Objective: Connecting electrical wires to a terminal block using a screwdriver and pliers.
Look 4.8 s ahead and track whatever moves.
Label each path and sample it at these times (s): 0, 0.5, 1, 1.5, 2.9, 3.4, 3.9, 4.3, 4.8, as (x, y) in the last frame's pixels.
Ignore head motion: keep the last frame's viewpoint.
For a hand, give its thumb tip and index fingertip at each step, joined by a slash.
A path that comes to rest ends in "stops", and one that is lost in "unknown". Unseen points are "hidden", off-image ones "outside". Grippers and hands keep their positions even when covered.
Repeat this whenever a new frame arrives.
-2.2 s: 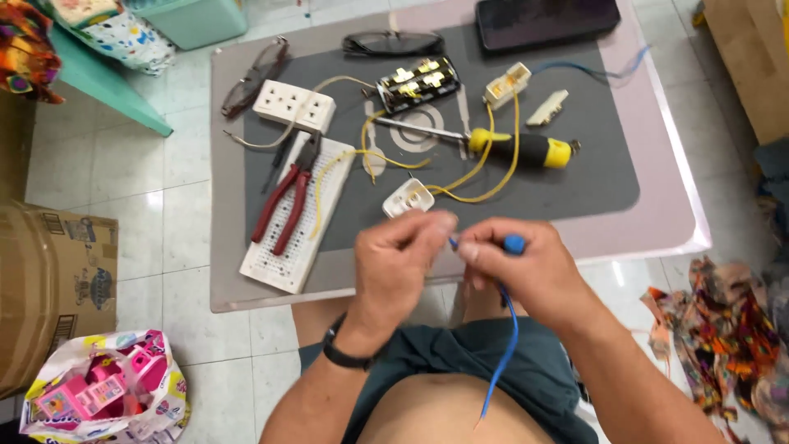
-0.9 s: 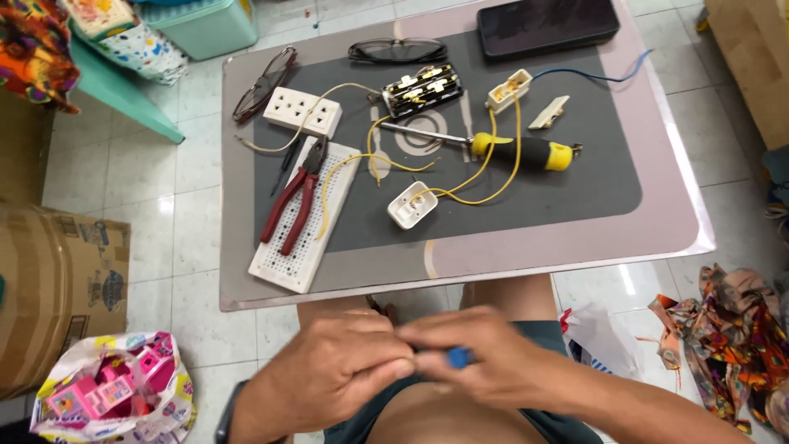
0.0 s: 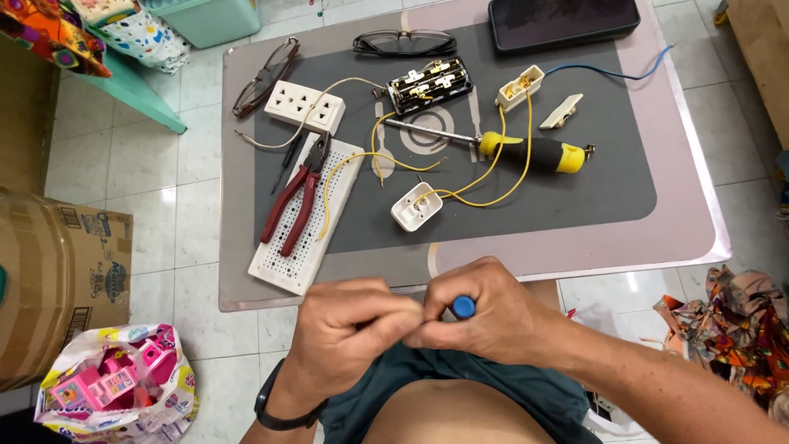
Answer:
short blue wire: hidden (422, 304) (417, 295) (478, 282) (443, 224) (413, 272) (385, 209) (388, 184) (391, 178)
small screwdriver with blue cap: (461, 308) (469, 304) (460, 298) (488, 327) (505, 234) (466, 292) (476, 162) (481, 158) (439, 174)
left hand: (415, 313)/(419, 323) (417, 284)/(417, 299) (373, 244)/(410, 265) (425, 270)/(410, 292) (419, 247)/(411, 210) (423, 330)/(446, 317) (427, 241)/(390, 196) (418, 233)/(404, 196) (415, 236)/(406, 202)
right hand: (406, 337)/(439, 334) (412, 321)/(425, 330) (407, 312)/(429, 323) (446, 297)/(440, 291) (459, 231)/(462, 251) (417, 280)/(427, 308) (446, 133)/(436, 100) (456, 123)/(443, 95) (445, 127)/(396, 115)

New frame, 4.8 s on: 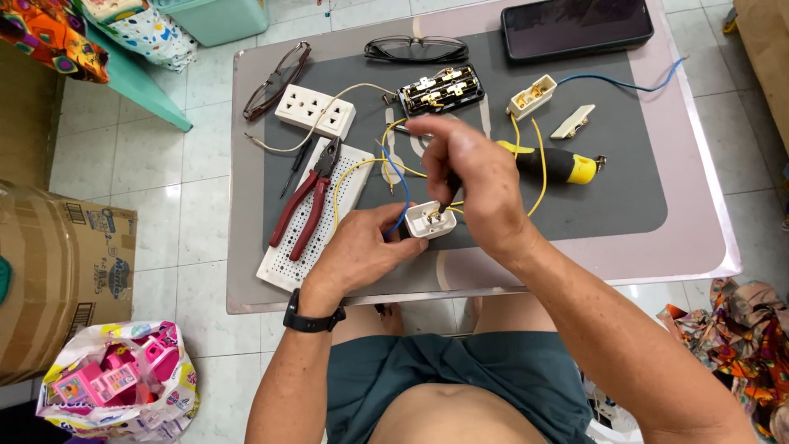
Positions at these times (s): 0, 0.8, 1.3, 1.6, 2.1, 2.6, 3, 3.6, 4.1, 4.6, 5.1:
short blue wire: (403, 185) (403, 190) (407, 191) (402, 191) (358, 206) (369, 224) (350, 280) (414, 258) (414, 240) (407, 237) hidden
small screwdriver with blue cap: (454, 185) (443, 207) (450, 184) (541, 141) (472, 282) (467, 295) (451, 306) (476, 232) (469, 237) stops
left hand: (426, 244)/(417, 209) (417, 239)/(420, 233) (416, 246)/(416, 238) (410, 241)/(408, 189) (360, 233)/(367, 216) (372, 247)/(375, 226) (406, 313)/(416, 288) (404, 265)/(409, 273) (414, 249)/(409, 247) (404, 244)/(400, 255) (404, 233)/(407, 235)
right hand: (462, 138)/(413, 125) (428, 170)/(412, 136) (445, 196)/(417, 163) (493, 141)/(537, 170) (438, 295)/(416, 275) (424, 298)/(424, 319) (418, 314)/(454, 334) (455, 251)/(461, 198) (419, 248)/(429, 212) (414, 246)/(435, 220) (414, 246)/(441, 229)

